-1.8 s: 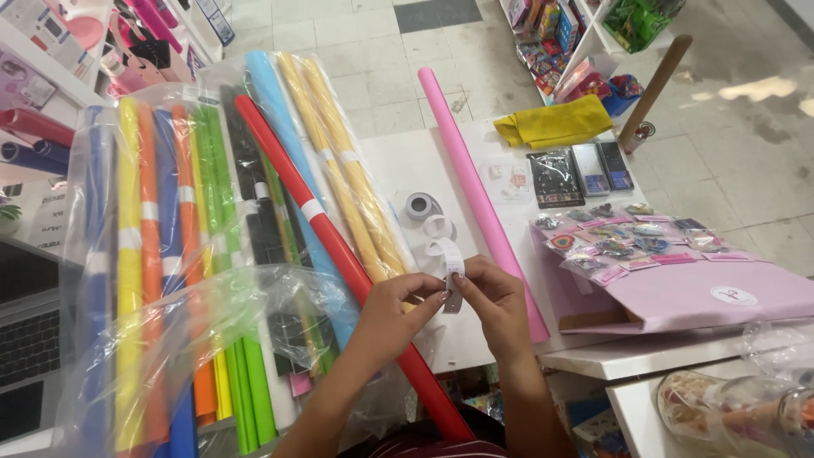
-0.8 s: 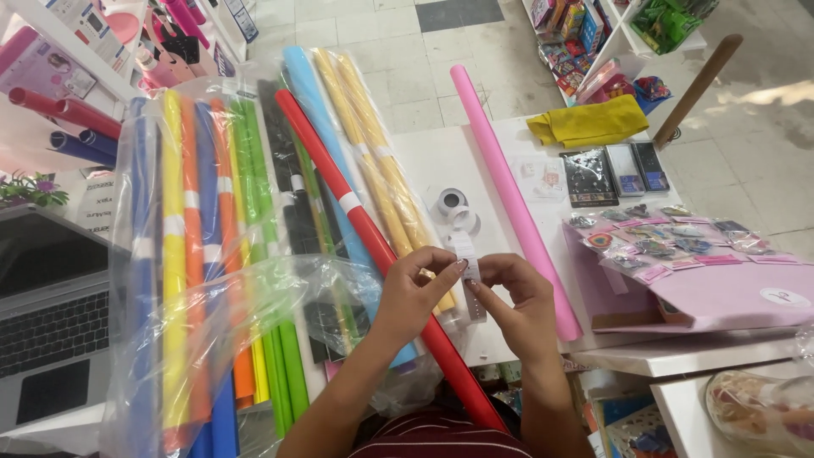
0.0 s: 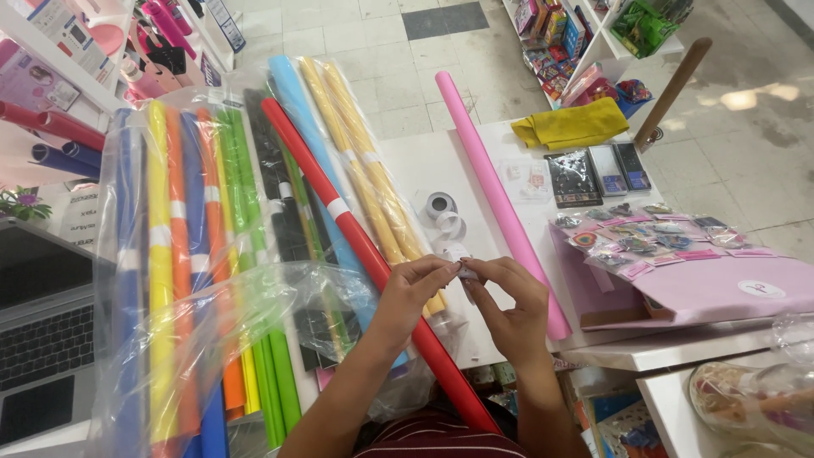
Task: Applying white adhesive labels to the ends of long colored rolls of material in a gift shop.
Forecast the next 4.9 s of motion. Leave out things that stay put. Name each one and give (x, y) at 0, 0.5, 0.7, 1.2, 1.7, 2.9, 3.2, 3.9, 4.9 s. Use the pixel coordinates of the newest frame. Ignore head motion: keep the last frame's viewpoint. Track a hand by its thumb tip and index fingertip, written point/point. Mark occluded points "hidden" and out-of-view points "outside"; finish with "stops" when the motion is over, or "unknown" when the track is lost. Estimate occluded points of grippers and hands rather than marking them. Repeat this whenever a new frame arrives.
red paper roll: (373, 262) (373, 262) (373, 262) (373, 262) (373, 262) (364, 258) (336, 311) (404, 346) (422, 334)
small white adhesive label: (466, 270) (466, 265) (469, 262) hidden hidden hidden hidden (430, 331) (421, 306)
left hand: (462, 261)/(468, 271) (460, 262)/(469, 268) (464, 258)/(473, 263) (455, 248)/(457, 252) (413, 252)/(398, 235) (358, 281)/(339, 247) (317, 312)/(317, 256) (399, 384)/(379, 288) (427, 377)/(398, 279)
right hand: (464, 277)/(462, 261) (472, 269)/(470, 265) (478, 264)/(475, 262) (467, 264)/(484, 230) (414, 269)/(433, 223) (378, 306)/(406, 247) (370, 367)/(390, 295) (438, 337)/(434, 338) (419, 309)/(425, 296)

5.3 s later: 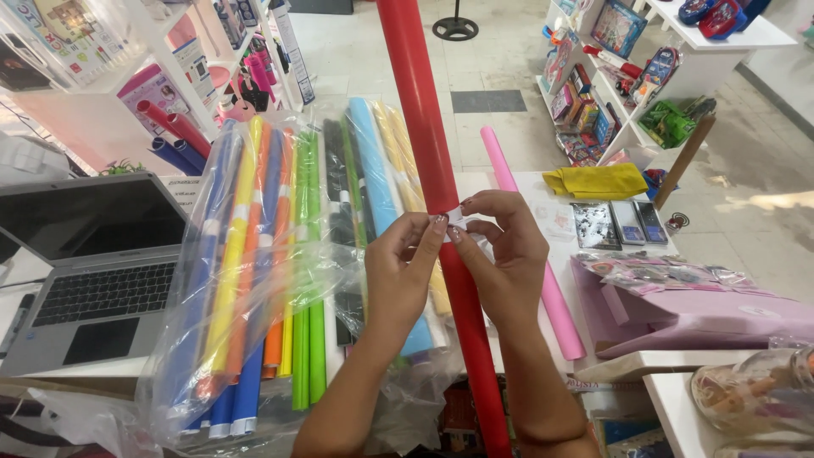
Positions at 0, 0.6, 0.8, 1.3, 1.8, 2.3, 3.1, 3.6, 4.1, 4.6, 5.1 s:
red paper roll: (455, 261) (459, 259) (455, 259) (323, 316) outside outside hidden hidden hidden hidden hidden
small white adhesive label: (454, 219) (453, 223) (450, 230) (297, 279) hidden hidden hidden hidden hidden hidden hidden
left hand: (442, 219)/(451, 225) (440, 215)/(453, 221) (436, 223)/(451, 222) (271, 289)/(295, 275) outside outside unknown
right hand: (457, 225)/(470, 209) (461, 221)/(474, 207) (467, 220)/(469, 211) (345, 365)/(334, 327) outside/(199, 446) outside unknown

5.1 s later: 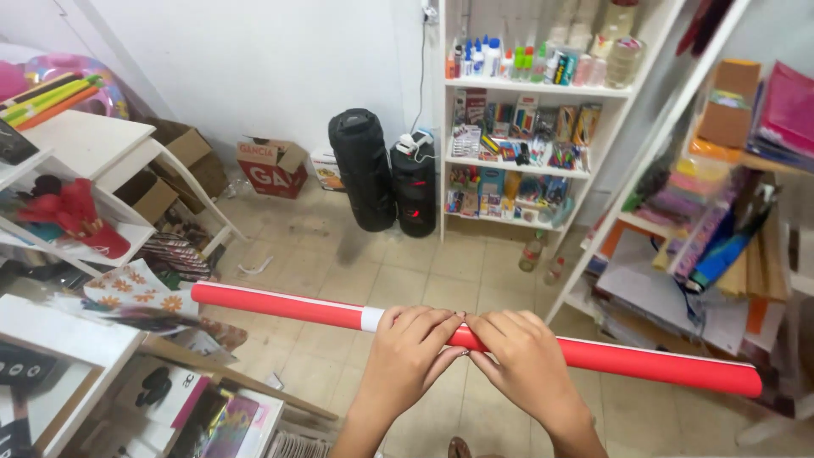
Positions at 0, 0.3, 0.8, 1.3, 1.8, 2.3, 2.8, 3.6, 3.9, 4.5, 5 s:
red paper roll: (460, 336) (417, 243) (338, 131) (294, 95) (250, 45) (206, 29) (166, 13) (126, 6) (105, 14) (54, 23) (38, 39)
left hand: (465, 346)/(460, 317) (420, 245)/(415, 225) (329, 123)/(333, 120) (297, 96)/(291, 86) (251, 44)/(247, 33) (205, 24)/(201, 14) (161, 7)/(159, 2) (125, 3)/outside (102, 9)/(94, 3) (52, 18)/(42, 13) (29, 36)/(23, 29)
right hand: (468, 349)/(471, 327) (427, 253)/(424, 235) (351, 146)/(352, 129) (308, 103)/(305, 87) (262, 52)/(258, 40) (222, 37)/(214, 27) (181, 22)/(171, 12) (136, 10)/(128, 4) (115, 21)/(105, 14) (63, 29)/(53, 24) (48, 45)/(33, 40)

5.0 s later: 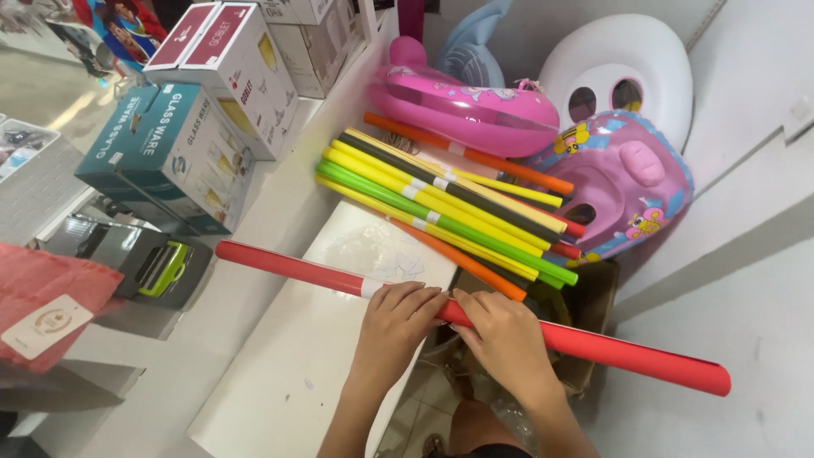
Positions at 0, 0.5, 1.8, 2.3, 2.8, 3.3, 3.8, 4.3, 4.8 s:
red paper roll: (452, 312) (471, 203) (454, 169) (451, 157) (447, 164) (447, 164) hidden hidden hidden
left hand: (432, 308)/(442, 297) (455, 197)/(465, 184) (458, 171)/(460, 157) (443, 167)/(446, 159) (380, 209)/(379, 203) (323, 305)/(321, 298) outside outside outside
right hand: (457, 326)/(458, 291) (476, 219)/(479, 198) (468, 185)/(472, 165) (461, 178)/(462, 161) (389, 189)/(383, 182) (319, 283)/(309, 278) outside outside outside

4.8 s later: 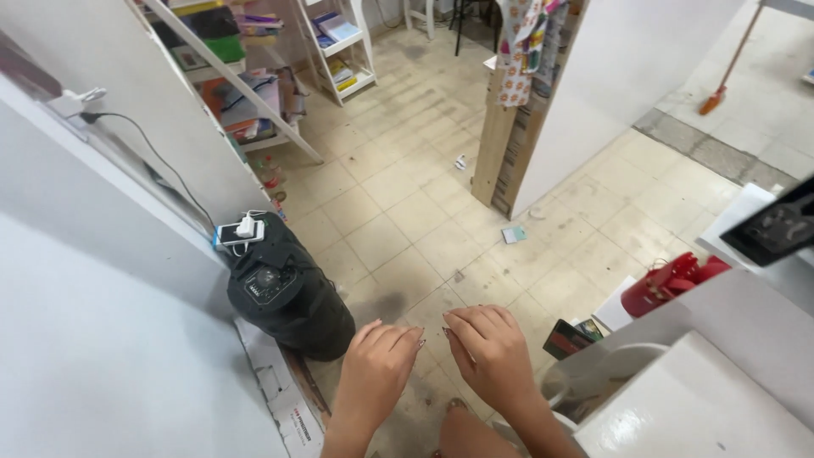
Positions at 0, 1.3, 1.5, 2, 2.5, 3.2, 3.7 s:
left hand: (415, 343)/(420, 337) (364, 108)/(366, 102) (349, 73)/(350, 69) (342, 25)/(344, 21) outside outside outside
right hand: (450, 328)/(445, 320) (380, 93)/(377, 88) (363, 63)/(360, 58) (357, 18)/(356, 13) outside outside outside

